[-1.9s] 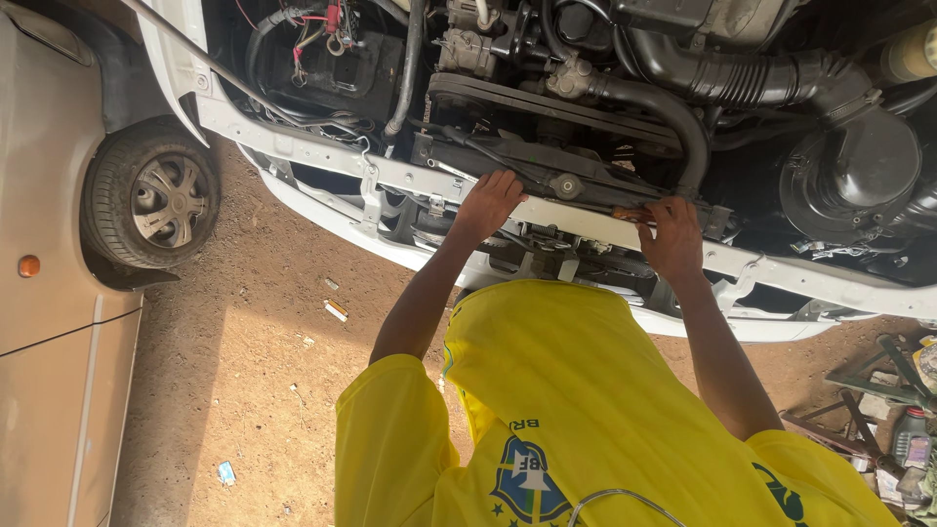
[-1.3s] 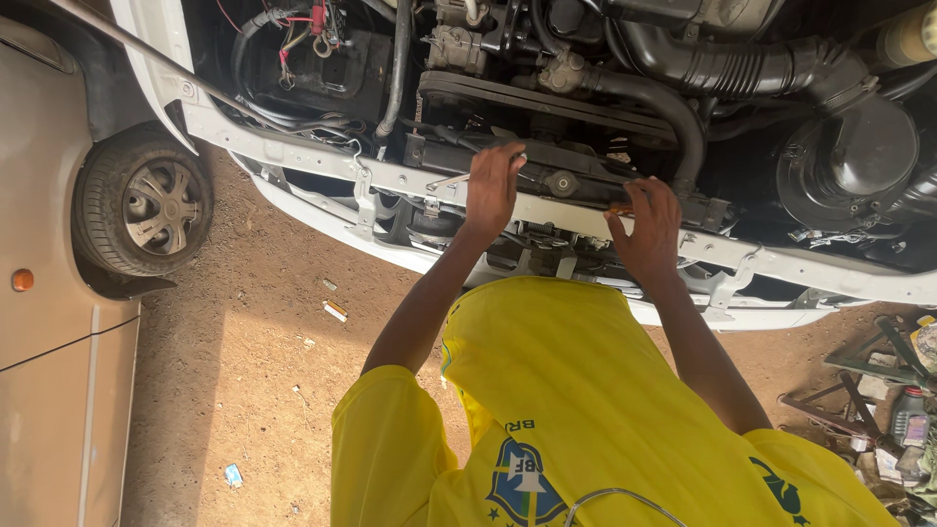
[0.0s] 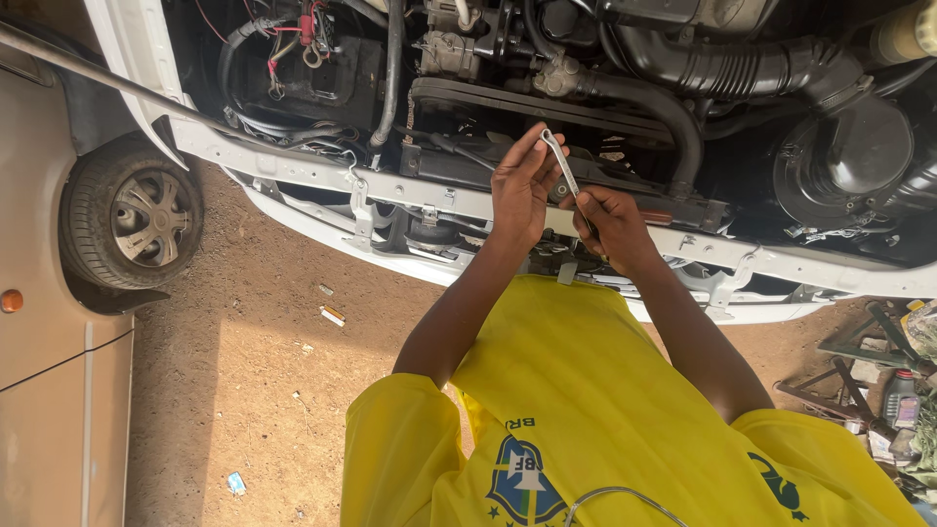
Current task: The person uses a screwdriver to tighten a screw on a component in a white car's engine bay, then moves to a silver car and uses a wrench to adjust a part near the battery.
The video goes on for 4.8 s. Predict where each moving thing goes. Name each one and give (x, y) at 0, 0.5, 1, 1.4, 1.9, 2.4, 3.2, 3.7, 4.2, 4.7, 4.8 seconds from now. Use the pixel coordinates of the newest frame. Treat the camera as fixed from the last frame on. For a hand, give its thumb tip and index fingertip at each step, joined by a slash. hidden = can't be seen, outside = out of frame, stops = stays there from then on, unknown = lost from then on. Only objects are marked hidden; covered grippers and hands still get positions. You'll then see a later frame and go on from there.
silver wrench: (571, 181) (567, 185) (561, 196) (557, 201) (558, 198) (556, 193) (560, 221) (558, 232) (573, 241) (606, 238) (613, 240)
left hand: (537, 147)/(544, 128) (536, 144)/(543, 137) (532, 163)/(534, 150) (537, 170)/(531, 157) (545, 162)/(542, 152) (519, 151)/(520, 134) (532, 181)/(527, 164) (525, 201)/(520, 193) (538, 200)/(537, 196) (575, 202)/(578, 191) (583, 204)/(588, 191)
right hand: (582, 193)/(562, 211) (580, 194)/(562, 217) (575, 201)/(560, 225) (572, 203)/(558, 231) (572, 209)/(557, 225) (582, 219)/(563, 219) (579, 241)/(569, 239) (572, 251)/(561, 250) (582, 260)/(570, 254) (615, 261)/(601, 255) (623, 262)/(606, 259)

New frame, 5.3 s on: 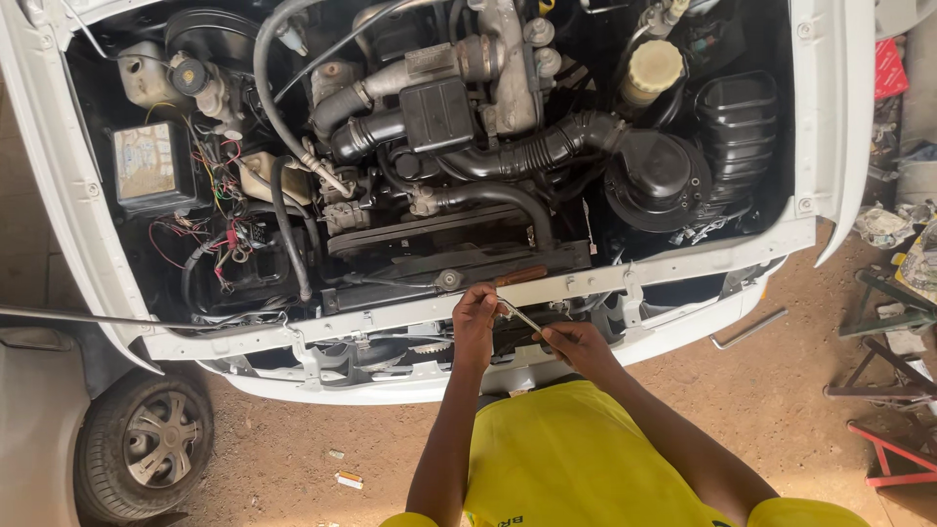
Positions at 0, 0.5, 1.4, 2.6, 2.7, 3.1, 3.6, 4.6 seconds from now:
silver wrench: (524, 318) (529, 323) (568, 341) (559, 370) (561, 365) (571, 340) (695, 208) (794, 159)
left hand: (493, 296)/(496, 294) (517, 309)/(533, 314) (543, 313)/(568, 321) (551, 351)/(572, 366) (553, 346)/(575, 361) (540, 303)/(567, 311) (541, 307)/(554, 305) (533, 320)/(539, 314)
right hand: (544, 332)/(535, 340) (546, 335)/(541, 341) (567, 349)/(570, 352) (554, 378)/(554, 381) (560, 381)/(561, 377) (604, 370)/(597, 362) (686, 260)/(683, 252) (798, 175)/(799, 179)

